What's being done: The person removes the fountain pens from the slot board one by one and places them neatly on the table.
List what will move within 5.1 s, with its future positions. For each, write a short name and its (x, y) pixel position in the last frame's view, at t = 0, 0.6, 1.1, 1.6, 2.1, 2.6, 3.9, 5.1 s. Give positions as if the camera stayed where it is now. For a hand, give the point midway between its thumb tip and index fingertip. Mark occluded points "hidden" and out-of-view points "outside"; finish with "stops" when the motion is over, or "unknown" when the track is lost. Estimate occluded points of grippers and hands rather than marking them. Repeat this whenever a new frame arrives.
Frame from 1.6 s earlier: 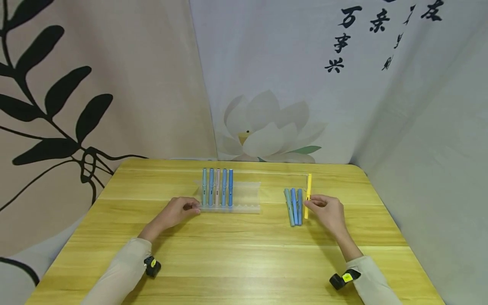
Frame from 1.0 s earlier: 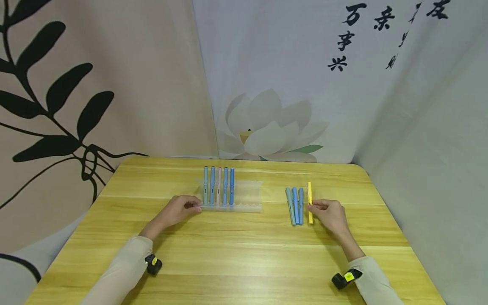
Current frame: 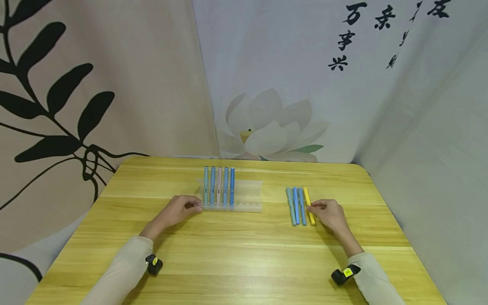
dark blue fountain pen: (233, 186) (233, 186) (233, 186) (233, 186) (233, 186) (233, 186) (232, 186) (248, 181)
right hand: (305, 207) (304, 206) (301, 196) (277, 189) (251, 192) (236, 192) (228, 193) (242, 185)

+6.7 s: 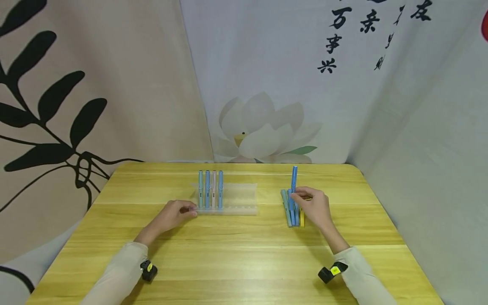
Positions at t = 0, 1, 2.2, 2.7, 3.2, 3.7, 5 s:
dark blue fountain pen: (294, 187) (311, 199) (310, 207) stops
right hand: (288, 192) (307, 201) (307, 209) (301, 197) (271, 191) (248, 191) (216, 195)

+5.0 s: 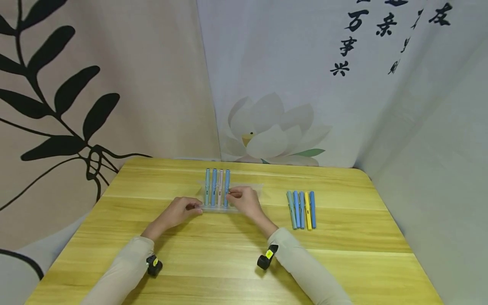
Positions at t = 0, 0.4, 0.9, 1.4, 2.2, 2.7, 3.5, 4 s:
light blue fountain pen: (227, 188) (227, 188) (227, 186) (229, 184) (247, 183) (262, 184) (286, 188) (302, 190)
right hand: (222, 193) (221, 194) (222, 190) (223, 188) (240, 187) (256, 188) (280, 190) (296, 194)

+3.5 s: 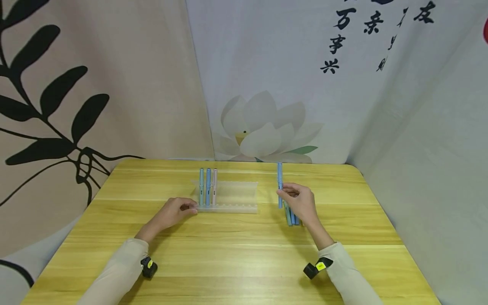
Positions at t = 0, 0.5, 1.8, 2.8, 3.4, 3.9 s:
light blue fountain pen: (280, 185) (296, 187) (316, 201) (314, 205) stops
right hand: (274, 188) (290, 191) (311, 204) (310, 207) (308, 201) (291, 191)

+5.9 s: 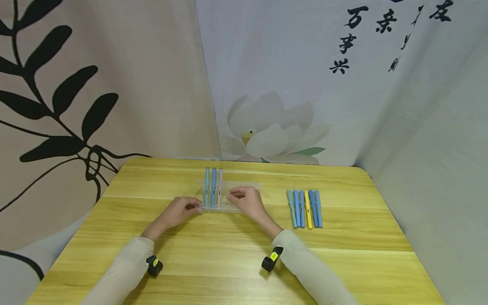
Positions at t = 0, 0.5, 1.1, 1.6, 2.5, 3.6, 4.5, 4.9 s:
pale pink fountain pen: (220, 187) (220, 187) (220, 187) (221, 186) (237, 183) (272, 185) (307, 190) (319, 193)
right hand: (223, 194) (214, 194) (214, 194) (215, 191) (231, 187) (267, 188) (301, 193) (313, 195)

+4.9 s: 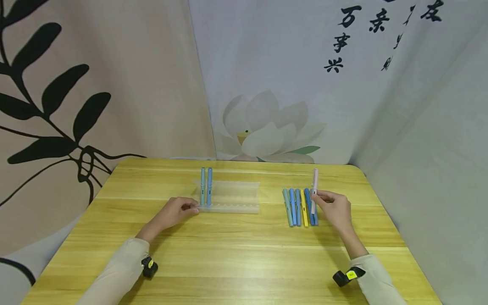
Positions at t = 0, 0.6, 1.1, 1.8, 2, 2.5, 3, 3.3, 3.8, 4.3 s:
pale pink fountain pen: (315, 191) (322, 199) (323, 204) stops
right hand: (309, 194) (317, 201) (319, 206) (318, 207) (318, 208) (317, 201) (296, 195) (280, 193) (259, 193) (239, 192)

